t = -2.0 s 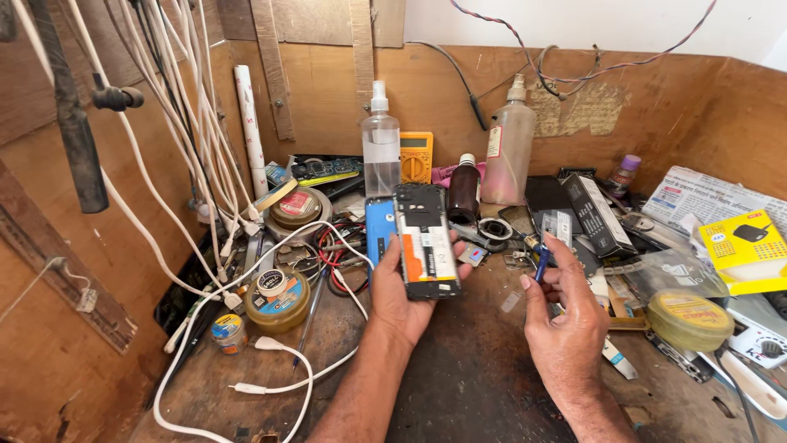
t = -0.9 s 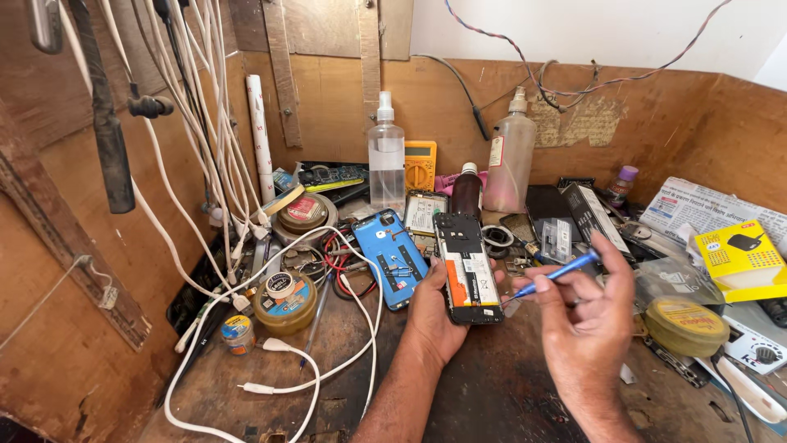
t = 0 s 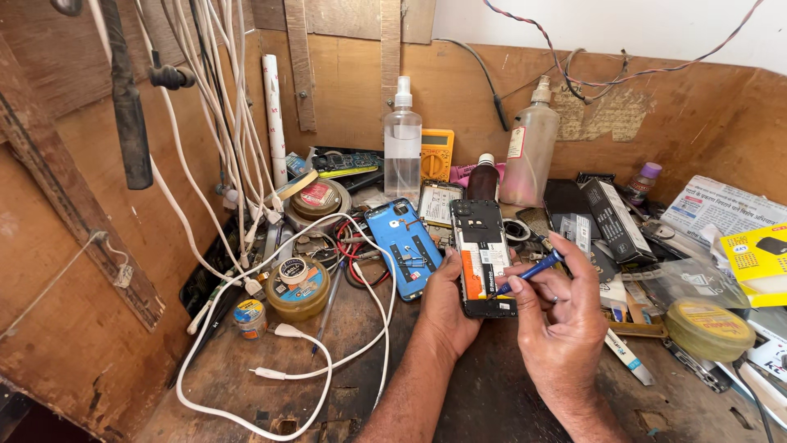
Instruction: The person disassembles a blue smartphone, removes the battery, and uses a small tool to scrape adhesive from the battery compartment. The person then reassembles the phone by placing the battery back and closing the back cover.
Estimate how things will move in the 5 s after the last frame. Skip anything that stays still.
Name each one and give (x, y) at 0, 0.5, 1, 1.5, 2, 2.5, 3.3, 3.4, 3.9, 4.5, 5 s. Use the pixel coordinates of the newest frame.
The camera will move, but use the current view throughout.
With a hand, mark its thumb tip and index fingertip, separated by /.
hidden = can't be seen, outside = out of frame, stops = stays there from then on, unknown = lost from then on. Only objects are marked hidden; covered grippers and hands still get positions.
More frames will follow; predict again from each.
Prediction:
blue precision screwdriver: (528, 273) (509, 280) (510, 283) (513, 283) (514, 287) (507, 285) (520, 283) (520, 280) (515, 284) (515, 278) (511, 279)
left hand: (458, 247)/(492, 239) (456, 248)/(485, 242) stops
right hand: (515, 281)/(556, 236) (493, 288)/(522, 246) (498, 292)/(521, 253) (490, 291)/(521, 251) (493, 298)/(521, 254) (488, 294)/(515, 251) (508, 291)/(539, 251) (505, 285)/(534, 244) (520, 275)/(533, 243) (509, 285)/(526, 244) (511, 272)/(523, 234)

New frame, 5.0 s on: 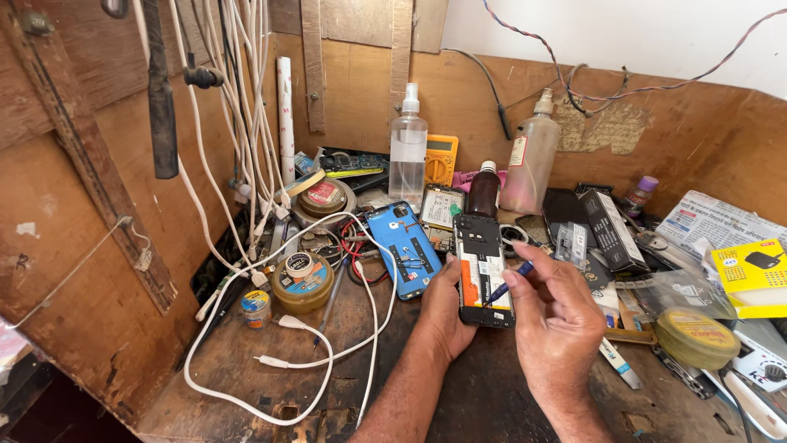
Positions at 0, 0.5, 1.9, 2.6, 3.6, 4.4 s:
right hand: (508, 276)/(521, 240) (511, 279)/(527, 239) (480, 290)/(510, 245) (494, 296)/(532, 251) (490, 298)/(525, 249) (479, 302)/(502, 259)

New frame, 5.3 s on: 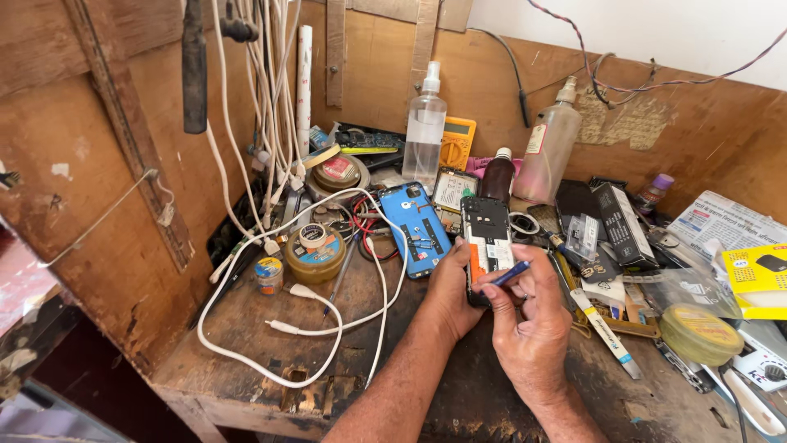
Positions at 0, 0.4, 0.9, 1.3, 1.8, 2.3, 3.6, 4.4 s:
blue precision screwdriver: (507, 276) (512, 271) (515, 271) (504, 273) (504, 265) (503, 270) (518, 270) (560, 272)
right hand: (488, 286)/(516, 246) (490, 279)/(526, 241) (510, 269)/(534, 236) (507, 271)/(520, 234) (493, 274)/(510, 236) (507, 267)/(516, 231) (506, 276)/(548, 229) (548, 276)/(594, 238)

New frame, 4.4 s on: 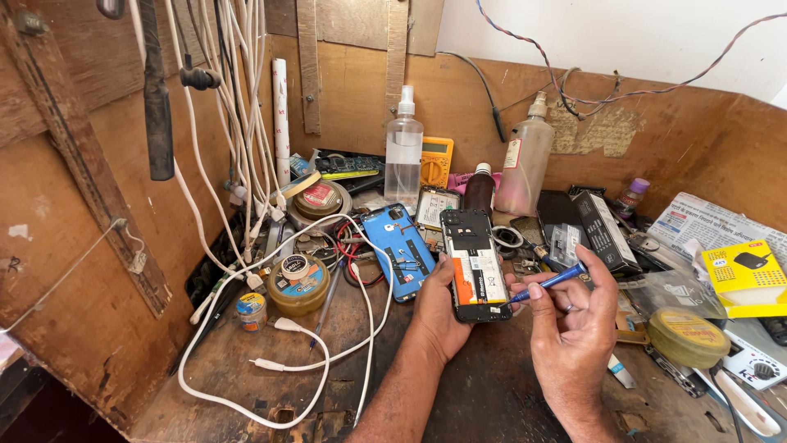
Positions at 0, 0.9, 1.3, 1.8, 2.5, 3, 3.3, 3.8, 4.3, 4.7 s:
blue precision screwdriver: (546, 283) (504, 283) (512, 287) (509, 281) (508, 280) (505, 279) (509, 276) (543, 285) (537, 289) (520, 291)
left hand: (448, 254)/(485, 248) (448, 256)/(472, 249) (452, 255)/(474, 251) (448, 257)/(475, 249) (449, 258)/(475, 250) (451, 254)/(477, 249) (466, 259)/(480, 252) stops
right hand: (535, 288)/(576, 247) (487, 292)/(516, 252) (498, 296)/(526, 253) (515, 283)/(532, 239) (517, 278)/(527, 240) (499, 277)/(517, 240) (498, 285)/(526, 236) (532, 292)/(573, 248) (524, 298)/(563, 253) (498, 299)/(530, 257)

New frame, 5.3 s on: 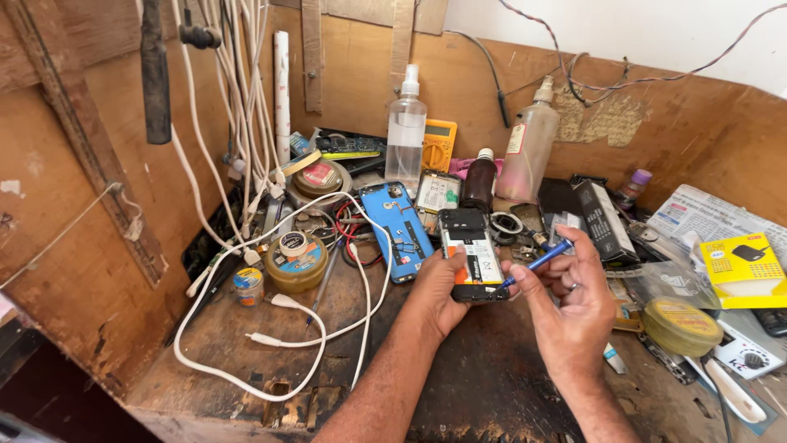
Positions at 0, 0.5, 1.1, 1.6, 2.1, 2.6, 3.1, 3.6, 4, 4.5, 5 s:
opened smartphone with exposed battery: (472, 255) (472, 253) (483, 249) (475, 243) (472, 242) (471, 242) (462, 240) (437, 237) (444, 239) (472, 250) (470, 247)
blue precision screwdriver: (536, 263) (518, 248) (538, 240) (574, 273) (553, 282) (553, 277) (532, 274) (521, 283) stops
left hand: (461, 249)/(480, 243) (459, 245)/(482, 241) (453, 232)/(496, 240) (437, 221)/(487, 230) (428, 216)/(482, 229) (431, 214)/(484, 229) (422, 221)/(471, 225) (397, 221)/(445, 214) (405, 221)/(453, 219) (435, 225)/(477, 225) (436, 221)/(474, 222)
right hand: (520, 269)/(556, 226) (505, 259)/(537, 208) (544, 250)/(594, 205) (568, 273)/(622, 249) (543, 279)/(579, 260) (540, 275)/(540, 276) (521, 294)/(531, 285) (534, 272)/(535, 271) (525, 272)/(531, 264) (542, 281)/(544, 271) (543, 287)/(541, 281)

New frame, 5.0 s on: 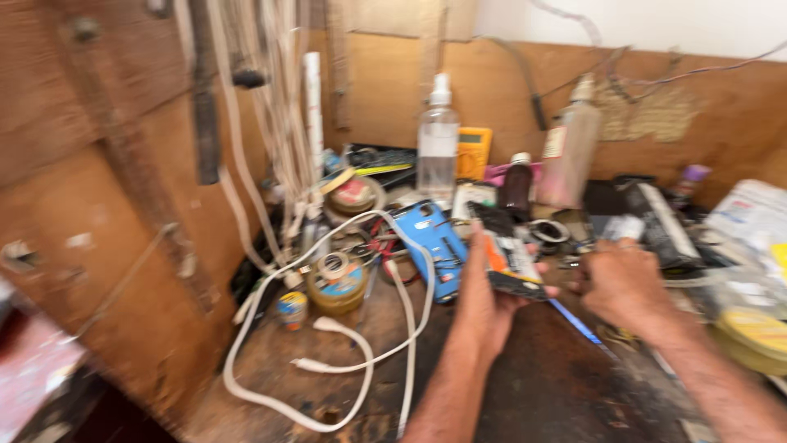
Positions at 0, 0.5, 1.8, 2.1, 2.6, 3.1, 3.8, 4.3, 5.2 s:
opened smartphone with exposed battery: (508, 256) (498, 252) (505, 240) stops
left hand: (471, 231)/(511, 229) (464, 229)/(511, 238) (464, 217)/(517, 227) stops
right hand: (589, 293)/(585, 287) (577, 279)/(577, 272) (572, 268)/(575, 258) (560, 267)/(564, 257) (560, 267)/(564, 258) (557, 268)/(559, 258) (555, 268)/(556, 256) (557, 274)/(557, 265) (575, 275)/(575, 266)

